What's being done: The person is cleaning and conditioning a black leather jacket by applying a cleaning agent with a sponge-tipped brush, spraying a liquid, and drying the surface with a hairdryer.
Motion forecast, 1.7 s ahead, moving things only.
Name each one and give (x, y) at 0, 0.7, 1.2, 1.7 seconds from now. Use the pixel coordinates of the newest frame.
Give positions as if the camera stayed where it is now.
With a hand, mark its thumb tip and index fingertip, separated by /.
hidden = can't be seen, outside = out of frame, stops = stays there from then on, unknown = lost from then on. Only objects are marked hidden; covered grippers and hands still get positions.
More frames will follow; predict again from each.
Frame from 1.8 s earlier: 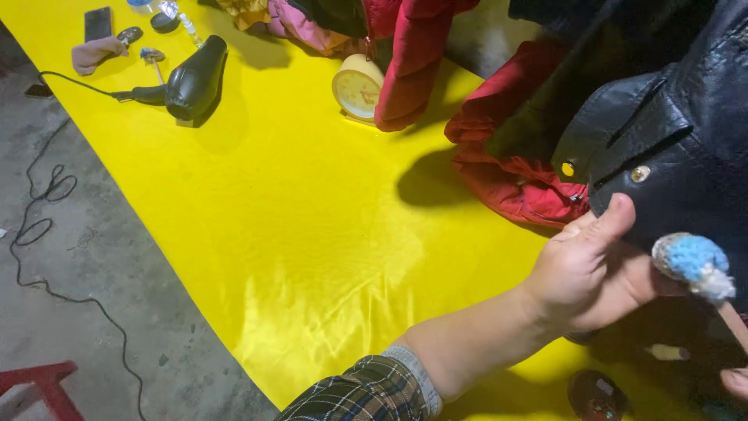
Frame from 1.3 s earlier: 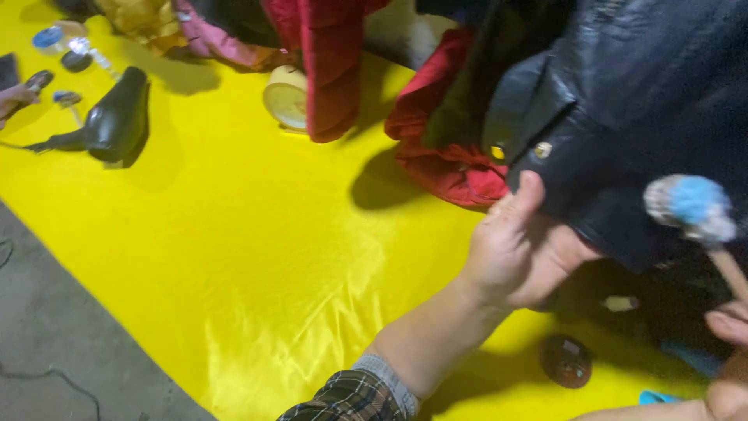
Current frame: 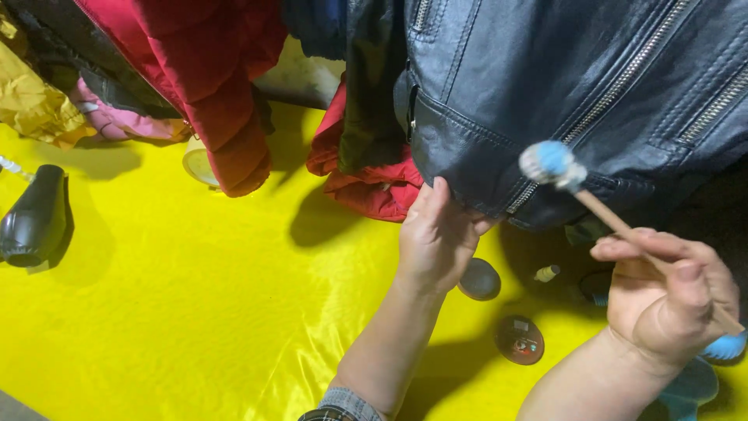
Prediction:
wooden brush with blue and white tip: (619, 227) (607, 227) (593, 222) (571, 233)
black leather jacket: (573, 99) (585, 85) (577, 94) (584, 87)
left hand: (444, 182)/(463, 163) (453, 173)/(479, 158) (411, 200)/(469, 132) (413, 196)/(498, 146)
right hand: (680, 260)/(647, 240) (700, 261)/(628, 228) (684, 270)/(608, 231) (660, 278)/(585, 243)

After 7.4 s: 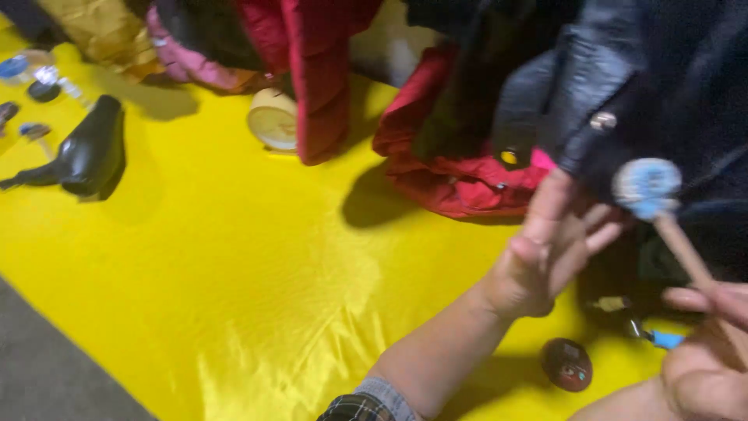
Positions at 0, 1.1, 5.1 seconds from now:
wooden brush with blue and white tip: (692, 263) outside (699, 231)
black leather jacket: (654, 99) outside (608, 102)
left hand: (517, 246)/(574, 159) (660, 195)/(635, 123) (474, 189)/(574, 134)
right hand: outside/(713, 288) outside (737, 349)/(698, 284)

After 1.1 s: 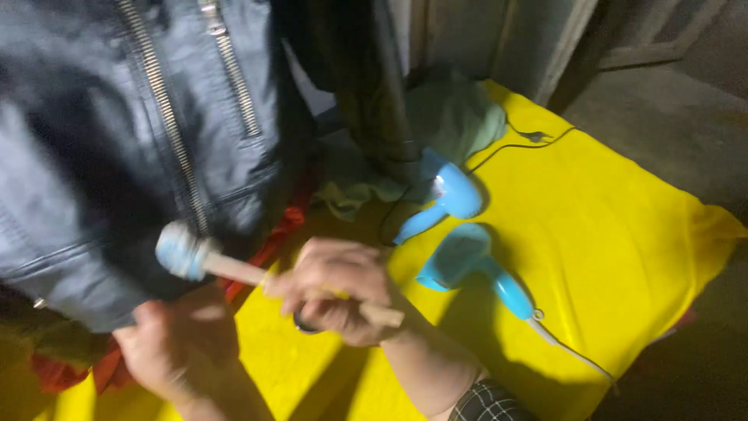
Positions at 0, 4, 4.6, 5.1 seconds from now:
wooden brush with blue and white tip: (271, 281) (276, 229) (207, 361) (200, 401)
black leather jacket: (152, 146) outside (21, 266) (15, 234)
left hand: (143, 311)/(106, 257) outside/(54, 326) outside outside
right hand: (311, 313)/(270, 290) (356, 275)/(321, 248) (245, 403)/(227, 369) (243, 419)/(224, 391)

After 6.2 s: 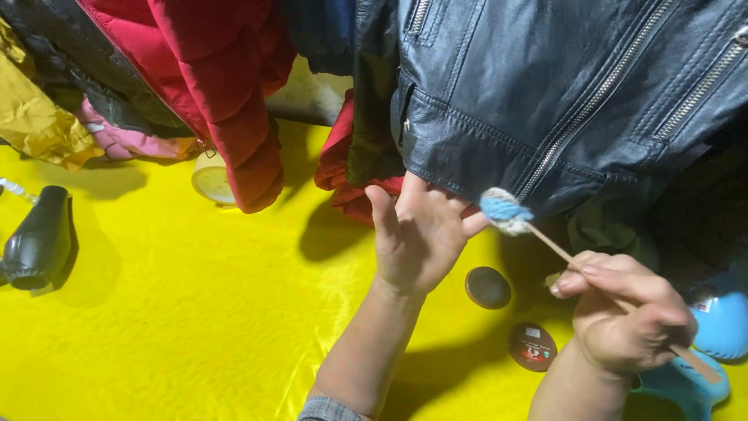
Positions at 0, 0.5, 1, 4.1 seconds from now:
wooden brush with blue and white tip: (587, 274) (564, 265) (604, 242) (559, 229)
black leather jacket: (561, 94) (578, 99) (586, 96) (497, 115)
left hand: (371, 189)/(443, 131) (383, 181)/(451, 135) (381, 203)/(461, 135) (380, 205)/(472, 134)
right hand: (678, 320)/(601, 273) (614, 299)/(575, 265) (637, 288)/(608, 258) (585, 312)/(564, 235)

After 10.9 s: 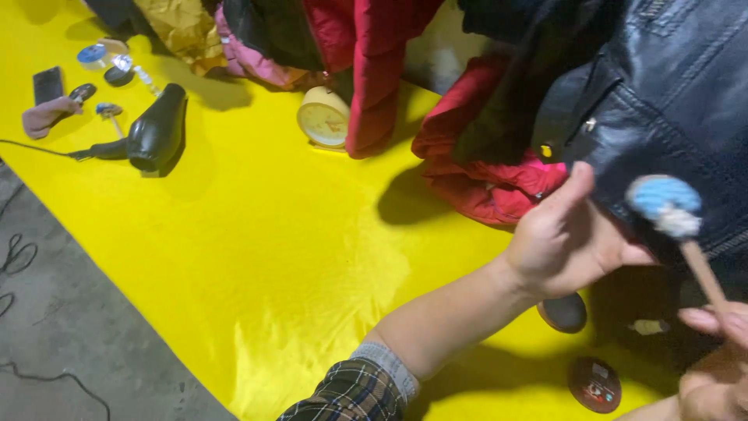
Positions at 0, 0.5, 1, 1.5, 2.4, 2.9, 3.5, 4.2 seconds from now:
wooden brush with blue and white tip: hidden (747, 306) (707, 287) (720, 296) (701, 298) outside (655, 401) (561, 417)
black leather jacket: (666, 117) outside outside outside outside outside (683, 204) (677, 187)
left hand: (585, 165)/(656, 158) (544, 186)/(658, 149) (550, 195)/(675, 160) (645, 217)/(662, 199) (582, 165)/(604, 154) (573, 155)/(618, 135) (569, 155)/(638, 156) (567, 155)/(628, 142)

